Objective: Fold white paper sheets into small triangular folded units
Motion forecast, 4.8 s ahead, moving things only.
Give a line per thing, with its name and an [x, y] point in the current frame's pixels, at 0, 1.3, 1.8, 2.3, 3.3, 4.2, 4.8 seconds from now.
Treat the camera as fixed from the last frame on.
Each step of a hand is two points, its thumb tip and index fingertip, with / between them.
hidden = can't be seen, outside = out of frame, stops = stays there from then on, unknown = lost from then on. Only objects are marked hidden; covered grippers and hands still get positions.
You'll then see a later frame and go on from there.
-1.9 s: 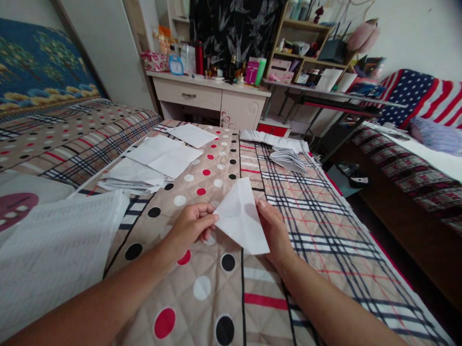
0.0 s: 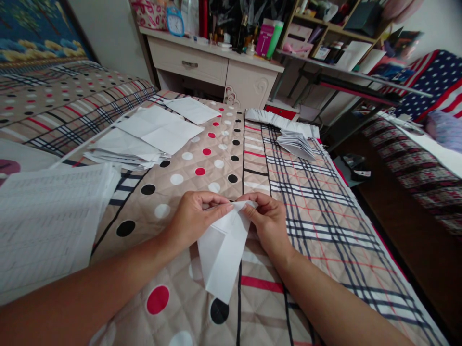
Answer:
white folded paper sheet: [224, 245] [226, 248] [221, 196] stops
left hand: [234, 206]/[232, 207] [235, 206]/[231, 209] [214, 181]/[206, 178] [224, 200]/[206, 169] [214, 219]/[218, 207] stops
right hand: [238, 203]/[238, 204] [256, 190]/[252, 211] [232, 205]/[246, 181] [246, 200]/[242, 197] [226, 224]/[226, 211] stops

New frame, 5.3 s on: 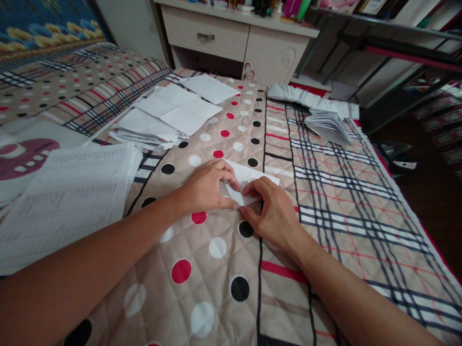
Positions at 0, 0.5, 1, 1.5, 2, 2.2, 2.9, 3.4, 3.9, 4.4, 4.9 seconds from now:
white folded paper sheet: [244, 179] [244, 178] [244, 178] [244, 178] [245, 177] [245, 177] [245, 178] [241, 181] [241, 181] [247, 186] [248, 187]
left hand: [236, 205]/[239, 191] [235, 196]/[237, 189] [234, 202]/[239, 191] [233, 205]/[238, 192] [234, 204]/[238, 191] [235, 202]/[238, 191] [238, 200]/[238, 188] [236, 191]/[238, 192] [247, 229]/[251, 207] [244, 197]/[247, 175] [243, 182]/[247, 180]
right hand: [245, 207]/[245, 196] [242, 205]/[245, 195] [242, 206]/[241, 199] [244, 206]/[243, 197] [239, 206]/[242, 198] [238, 206]/[242, 198] [238, 207]/[245, 192] [238, 207]/[246, 192] [252, 206]/[253, 193] [259, 188]/[267, 178] [263, 190]/[268, 191]

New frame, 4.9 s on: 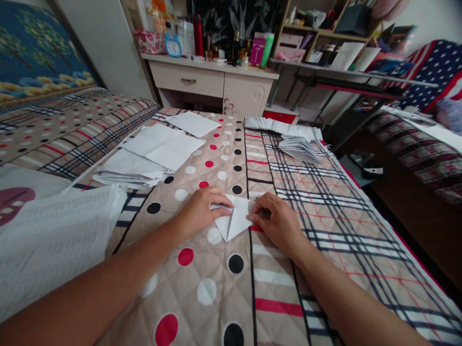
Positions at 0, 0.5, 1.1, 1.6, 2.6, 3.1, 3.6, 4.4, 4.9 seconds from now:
left hand: [230, 211]/[233, 208] [229, 211]/[233, 212] [213, 218]/[221, 195] [213, 224]/[220, 198] [220, 220]/[225, 205] [224, 210]/[225, 212] [218, 210]/[224, 216] [219, 226]/[224, 228] [223, 227]/[229, 223]
right hand: [250, 216]/[254, 217] [259, 198]/[263, 194] [241, 216]/[244, 193] [242, 219]/[244, 196] [241, 216]/[242, 203] [247, 210]/[243, 212] [256, 210]/[242, 216] [260, 214]/[242, 217] [265, 213]/[257, 211]

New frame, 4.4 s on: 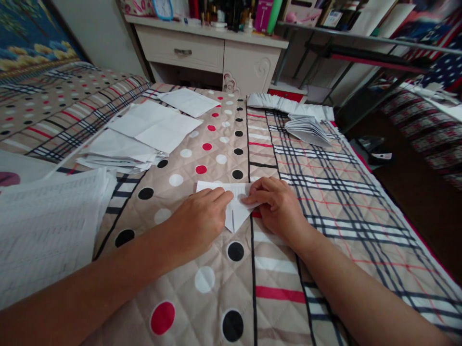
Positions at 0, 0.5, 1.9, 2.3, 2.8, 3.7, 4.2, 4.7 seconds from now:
white folded paper sheet: [234, 202] [236, 202] [230, 202] [232, 202] [232, 193] [222, 174] [228, 178] [236, 184]
left hand: [218, 212]/[223, 214] [223, 213]/[229, 210] [211, 182]/[212, 176] [220, 191]/[210, 176] [223, 188]/[214, 165] [227, 172]/[222, 164] [232, 178]/[224, 164] [208, 164]/[204, 156]
right hand: [262, 200]/[243, 203] [268, 199]/[259, 197] [248, 195]/[246, 198] [250, 196]/[255, 177] [245, 199]/[257, 170] [245, 196]/[257, 164] [253, 186]/[252, 176] [256, 182]/[256, 181]

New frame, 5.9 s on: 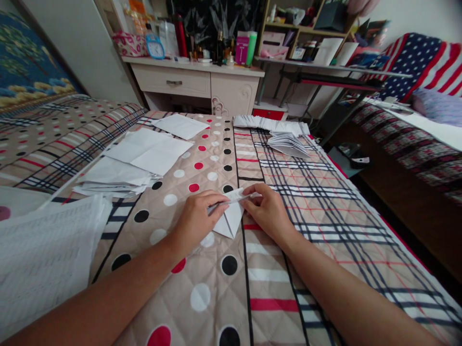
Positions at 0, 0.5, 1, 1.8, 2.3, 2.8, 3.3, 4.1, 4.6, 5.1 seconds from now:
white folded paper sheet: [230, 210] [233, 210] [233, 208] [219, 210] [221, 205] [222, 204] [225, 202] [228, 202] [232, 197] [235, 197]
left hand: [229, 204]/[234, 202] [225, 209]/[234, 209] [228, 216]/[234, 213] [210, 236]/[218, 220] [215, 221]/[204, 229] [206, 220]/[203, 213] [210, 195]/[211, 192] [202, 202]/[211, 206] [217, 208]/[224, 209] [220, 200]/[221, 202]
right hand: [241, 201]/[243, 195] [251, 199]/[244, 199] [256, 199]/[245, 200] [224, 235]/[235, 204] [235, 206]/[240, 183] [237, 200]/[237, 190] [236, 206]/[242, 202] [253, 208]/[245, 213] [251, 208]/[244, 211] [252, 200]/[254, 210]

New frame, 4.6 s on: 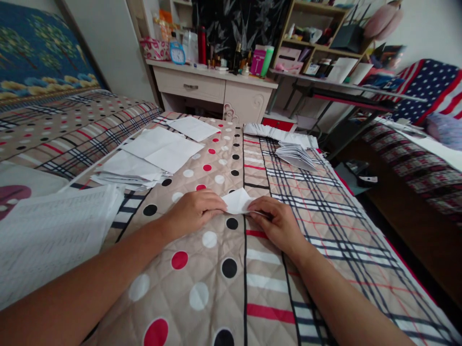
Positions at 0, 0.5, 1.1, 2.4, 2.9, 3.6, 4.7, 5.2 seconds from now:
left hand: [222, 210]/[228, 212] [225, 203]/[225, 206] [227, 201]/[223, 204] [224, 199]/[220, 200] [226, 199]/[219, 199] [225, 199]/[220, 199] [222, 199]/[220, 193] [224, 214]/[228, 213]
right hand: [255, 215]/[248, 216] [256, 206]/[258, 217] [259, 211]/[268, 220] [255, 209]/[267, 218] [256, 209]/[271, 219] [262, 214]/[272, 221] [261, 215]/[268, 216] [266, 214]/[259, 215]

